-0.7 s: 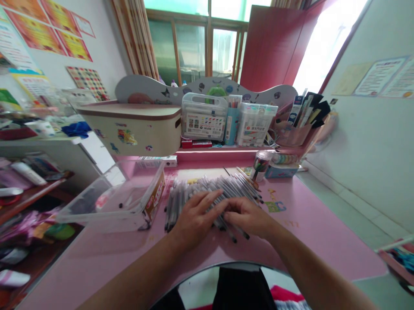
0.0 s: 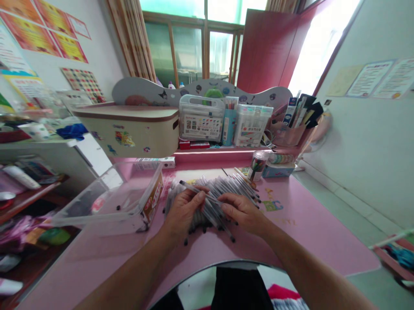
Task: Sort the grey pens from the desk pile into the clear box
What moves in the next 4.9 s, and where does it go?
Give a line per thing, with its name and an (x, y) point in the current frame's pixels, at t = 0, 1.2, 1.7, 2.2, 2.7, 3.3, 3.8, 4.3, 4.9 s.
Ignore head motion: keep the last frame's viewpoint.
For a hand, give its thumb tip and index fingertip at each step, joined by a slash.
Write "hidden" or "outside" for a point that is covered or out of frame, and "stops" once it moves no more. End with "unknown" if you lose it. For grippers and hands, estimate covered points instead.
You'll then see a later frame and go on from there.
translucent grey pen: (198, 193) (199, 192) (202, 222) (207, 195) (205, 194) (204, 193) (202, 194) (199, 190) (186, 190)
left hand: (207, 194)/(208, 193) (207, 193)/(208, 196) (214, 210)/(217, 205) (209, 199)/(213, 193) (205, 192)/(208, 191) (205, 192)/(207, 191) (205, 192)/(207, 191) (200, 187)/(202, 188) (179, 179)/(184, 183)
right hand: (221, 207)/(215, 207) (218, 206)/(212, 201) (226, 190)/(232, 207) (229, 187)/(235, 203) (228, 190)/(230, 203) (227, 194)/(226, 193) (227, 194)/(227, 194) (233, 200)/(231, 192) (253, 217)/(252, 216)

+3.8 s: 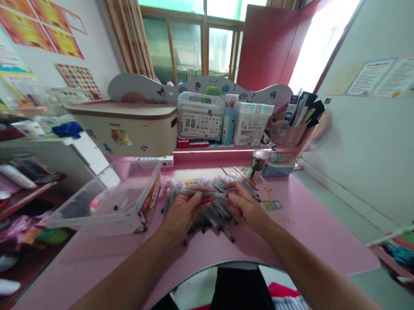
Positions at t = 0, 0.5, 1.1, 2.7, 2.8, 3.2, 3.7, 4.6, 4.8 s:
translucent grey pen: (202, 194) (199, 190) (185, 189) hidden hidden hidden hidden hidden hidden
thin black pen refill: hidden hidden (227, 209) (193, 177) (192, 177) hidden hidden hidden hidden
left hand: (204, 192)/(207, 191) (199, 186)/(202, 187) (178, 179)/(183, 182) unknown
right hand: (227, 194)/(226, 194) (233, 200)/(231, 192) (253, 218)/(252, 216) (209, 188)/(209, 188) (209, 189)/(209, 189) (167, 176)/(164, 179) (139, 177)/(122, 170) (209, 208)/(211, 205) (209, 205)/(210, 204)

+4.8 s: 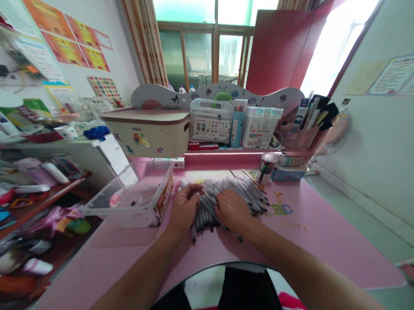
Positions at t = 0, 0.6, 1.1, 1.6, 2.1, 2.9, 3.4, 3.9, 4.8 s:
translucent grey pen: hidden (217, 197) (200, 214) (195, 220) (204, 212) (199, 193) stops
left hand: (202, 193)/(203, 188) (219, 205)/(220, 202) (212, 204)/(209, 205) (208, 215)/(211, 220) (209, 214)/(211, 215) (207, 192)/(206, 191) (208, 193)/(207, 191) (207, 193)/(207, 190) (204, 190)/(206, 191)
right hand: (218, 205)/(218, 205) (219, 190)/(221, 191) (217, 202)/(217, 203) (216, 214)/(217, 216) (218, 212)/(212, 195) (219, 199)/(222, 195) (223, 189)/(224, 202) (221, 192)/(224, 202) (220, 197)/(223, 199)

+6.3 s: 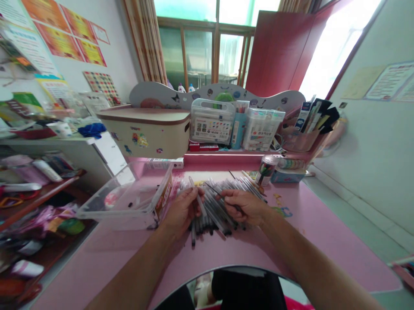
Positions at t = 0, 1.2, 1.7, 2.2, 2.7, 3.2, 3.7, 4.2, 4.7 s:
translucent grey pen: (197, 196) (199, 195) (139, 164) hidden hidden hidden hidden hidden hidden
thin black pen refill: (222, 197) (147, 194) stops
translucent grey pen: hidden hidden hidden hidden hidden (204, 225) (202, 198) (204, 199) (204, 201)
left hand: (201, 190)/(203, 194) (202, 190)/(203, 191) (147, 173)/(147, 168) (164, 192)/(162, 187) (189, 196)/(187, 180) (223, 200)/(215, 189) (214, 199)/(215, 200) (214, 201)/(213, 203) (213, 202)/(214, 204)
right hand: (223, 200)/(219, 200) (207, 162)/(207, 163) (228, 198)/(224, 202) (213, 220)/(218, 217) (220, 213)/(220, 215) (223, 202)/(215, 190) (217, 209)/(210, 213) (217, 208)/(211, 210) (215, 211)/(209, 212)

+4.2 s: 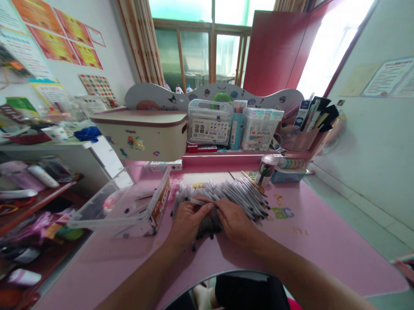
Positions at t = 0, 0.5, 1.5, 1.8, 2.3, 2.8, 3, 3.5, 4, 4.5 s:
translucent grey pen: (203, 202) (203, 204) (207, 225) (209, 229) (206, 228) (206, 228) (205, 228) (206, 226) (202, 221) (199, 220)
left hand: (213, 204)/(213, 206) (213, 205)/(213, 207) (220, 219)/(228, 217) (221, 222)/(228, 223) (219, 220)/(227, 220) (218, 221)/(226, 220) (217, 221)/(225, 220) (216, 219)/(214, 219) (210, 213)/(212, 215) (207, 211)/(213, 215)
right hand: (217, 210)/(211, 213) (215, 214)/(208, 215) (223, 194)/(232, 210) (224, 200)/(226, 206) (223, 198)/(228, 208) (224, 198)/(230, 211) (223, 202)/(226, 208) (223, 199)/(226, 208) (222, 202)/(224, 209) (228, 207)/(226, 200)

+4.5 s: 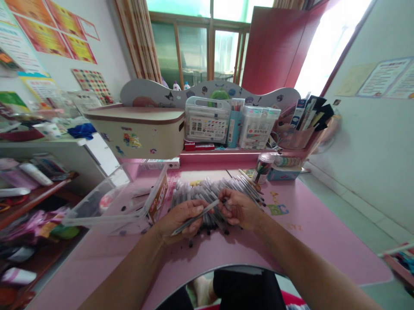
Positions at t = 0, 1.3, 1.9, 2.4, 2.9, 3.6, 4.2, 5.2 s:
translucent grey pen: (196, 217) (193, 205) (191, 214) (204, 215) (201, 212) (131, 171) hidden hidden
thin black pen refill: hidden (214, 185) (212, 193) hidden hidden hidden hidden hidden
left hand: (205, 208)/(210, 212) (204, 195)/(205, 190) (197, 195)/(201, 193) (206, 200)/(212, 196) (206, 203)/(206, 196) (138, 177)/(138, 171) (206, 203)/(210, 191) (217, 197)/(215, 193)
right hand: (225, 204)/(223, 197) (229, 186)/(233, 187) (223, 196)/(222, 191) (235, 181)/(215, 188) (247, 177)/(227, 176) (238, 200)/(239, 201) (237, 201)/(236, 202) (217, 204)/(212, 201)

